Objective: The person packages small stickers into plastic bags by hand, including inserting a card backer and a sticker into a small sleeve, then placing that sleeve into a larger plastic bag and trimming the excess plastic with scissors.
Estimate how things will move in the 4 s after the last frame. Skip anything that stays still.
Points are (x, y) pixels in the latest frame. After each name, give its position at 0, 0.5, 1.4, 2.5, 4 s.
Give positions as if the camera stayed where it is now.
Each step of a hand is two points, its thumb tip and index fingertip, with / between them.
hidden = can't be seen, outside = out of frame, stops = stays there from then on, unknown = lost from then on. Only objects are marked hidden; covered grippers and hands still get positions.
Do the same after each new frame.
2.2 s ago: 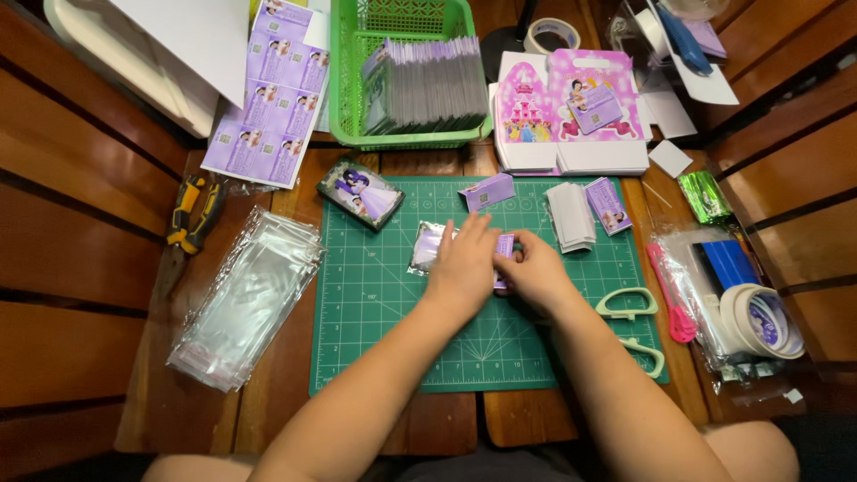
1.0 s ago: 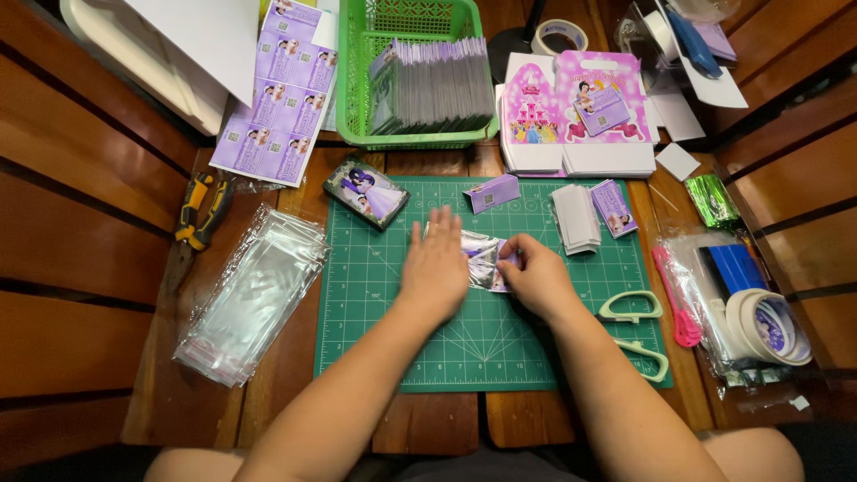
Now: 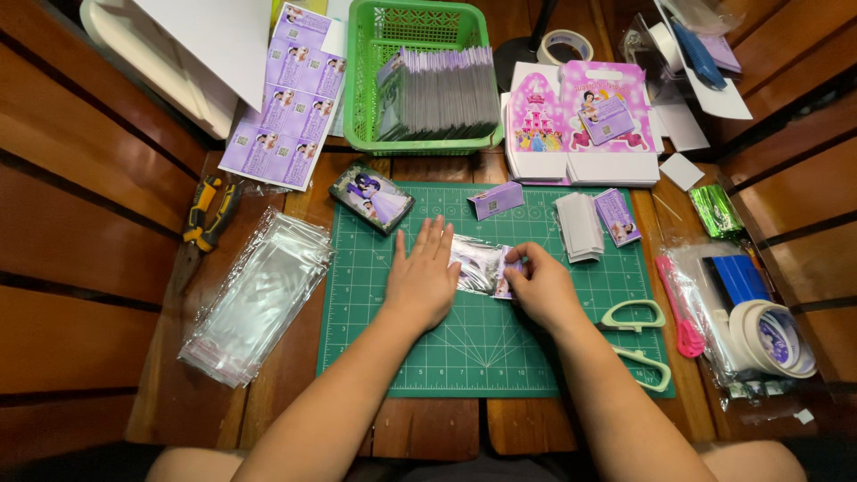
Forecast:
sleeved princess photo with purple header: (477, 265) (479, 266) (478, 224) (461, 221) (388, 96)
pale green scissors: (608, 341) (608, 341) (608, 341) (608, 341) (590, 329)
left hand: (459, 263)/(450, 228) (480, 273)/(468, 236) (478, 206)/(473, 201) (432, 198)/(429, 208) (389, 197)/(385, 188)
right hand: (508, 274)/(508, 261) (501, 280)/(503, 265) (503, 216)/(510, 195) (494, 250)/(501, 211) (587, 329)/(593, 309)

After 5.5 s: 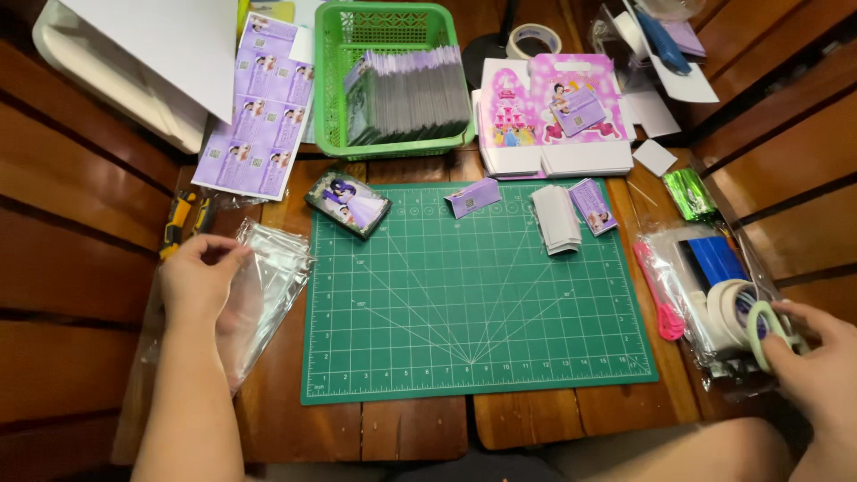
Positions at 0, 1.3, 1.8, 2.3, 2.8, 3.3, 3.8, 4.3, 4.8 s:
clear plastic bag: (254, 288) (483, 244) (480, 241) (443, 243) (429, 269) stops
left hand: (247, 250)/(237, 251) (430, 255)/(422, 235) (420, 234)/(419, 234) (369, 228)/(374, 251) (460, 284)/(460, 263) (456, 283)/(449, 257) stops
right hand: (772, 338)/(770, 304) (546, 206)/(548, 201) (539, 219)/(540, 214) (514, 236)/(538, 209) (488, 254)/(506, 231) (495, 276)/(493, 261) (498, 273)/(497, 253) (492, 281)/(492, 262) (502, 239)/(507, 220)

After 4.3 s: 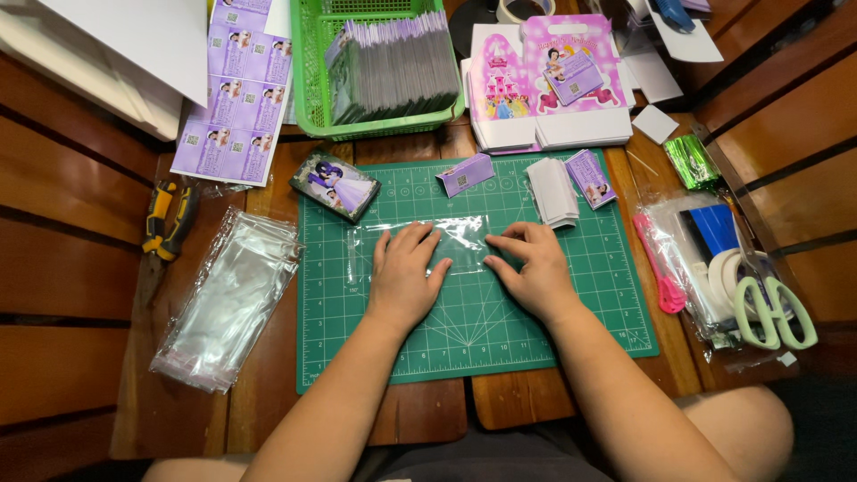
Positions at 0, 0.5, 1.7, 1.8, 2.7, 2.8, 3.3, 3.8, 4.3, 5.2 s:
folded purple header card: (466, 175) (466, 175) (459, 176) (456, 176) (464, 239) (468, 240) (475, 244) (479, 246) (479, 246) (480, 232)
left hand: (449, 262)/(438, 235) (449, 261)/(438, 233) (440, 256)/(433, 232) (433, 251)/(426, 231) (465, 212)/(459, 201) (458, 208)/(459, 203) (461, 219)/(465, 218) (464, 222)/(467, 220) (463, 221)/(469, 220) (462, 205)/(465, 203)
right hand: (488, 259)/(488, 240) (497, 216)/(501, 196) (440, 196)/(474, 155) (444, 196)/(469, 163) (470, 205)/(472, 201) (470, 211)/(476, 201) (472, 220)/(474, 212) (474, 224)/(476, 215) (475, 223)/(477, 214) (467, 207)/(484, 185)

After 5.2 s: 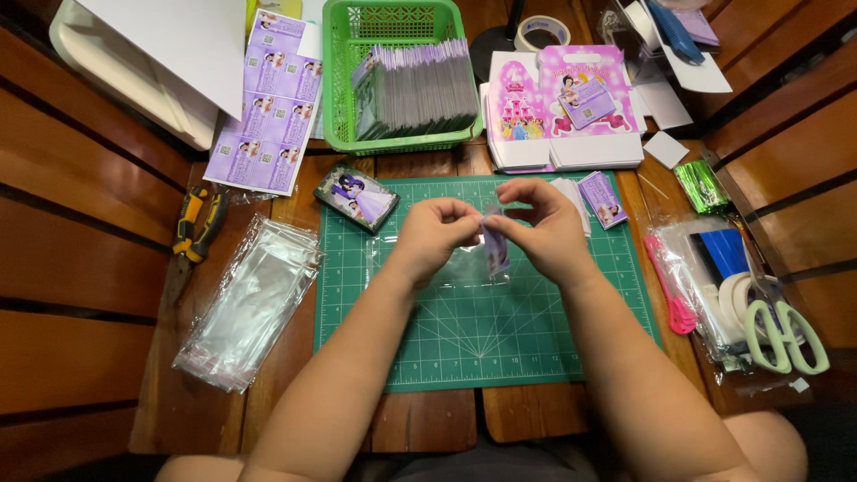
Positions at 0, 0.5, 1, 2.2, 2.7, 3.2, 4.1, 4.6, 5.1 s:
folded purple header card: (495, 246) (491, 228) (489, 226) (496, 243) (588, 221) (604, 223) (561, 233) (504, 251) (501, 254)
left hand: (479, 220)/(482, 219) (479, 215)/(482, 214) (486, 217)/(479, 216) (486, 239)/(472, 246) (482, 275)/(479, 248) (485, 277)/(481, 251) (477, 267)/(478, 243) stops
right hand: (485, 222)/(501, 201) (501, 208)/(503, 213) (508, 200)/(511, 209) (494, 240)/(498, 213) (591, 219)/(606, 185) (611, 218)/(616, 197) (568, 236)/(572, 215) (505, 255)/(499, 234) (504, 257)/(499, 237)

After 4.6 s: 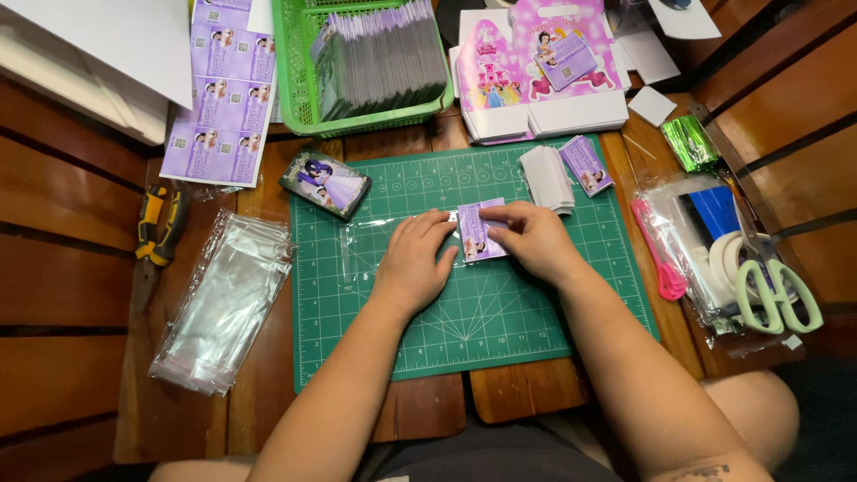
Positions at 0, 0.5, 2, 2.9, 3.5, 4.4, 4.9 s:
clear plastic bag: (414, 245) (413, 245) (413, 247) (407, 242) (396, 239) stops
folded purple header card: (483, 230) (481, 233) (480, 233) (461, 224) stops
left hand: (455, 250)/(454, 227) (455, 250)/(454, 228) (468, 262)/(458, 216) (389, 200)/(391, 190) (449, 249)/(445, 218) (447, 228)/(447, 220) (460, 229)/(455, 206)
right hand: (485, 234)/(477, 212) (484, 236)/(477, 216) (484, 237)/(479, 220) (474, 225)/(476, 207) (484, 213)/(485, 209) (573, 182)/(576, 174) (492, 216)/(487, 200)

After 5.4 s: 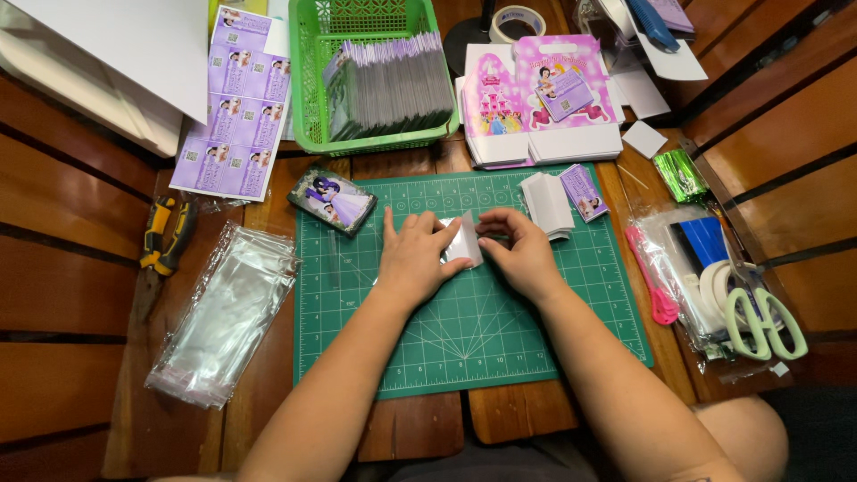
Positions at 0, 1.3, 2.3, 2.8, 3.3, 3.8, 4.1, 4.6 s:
left hand: (468, 262)/(458, 223) (441, 251)/(440, 246) (449, 255)/(448, 233) (471, 235)/(444, 220) (466, 211)/(444, 214) (458, 223)/(445, 212) stops
right hand: (480, 241)/(480, 215) (456, 250)/(454, 236) (456, 260)/(452, 248) (465, 283)/(460, 267) (464, 281)/(460, 268) (443, 233)/(477, 228) (449, 268)/(480, 254) (458, 266)/(483, 243)

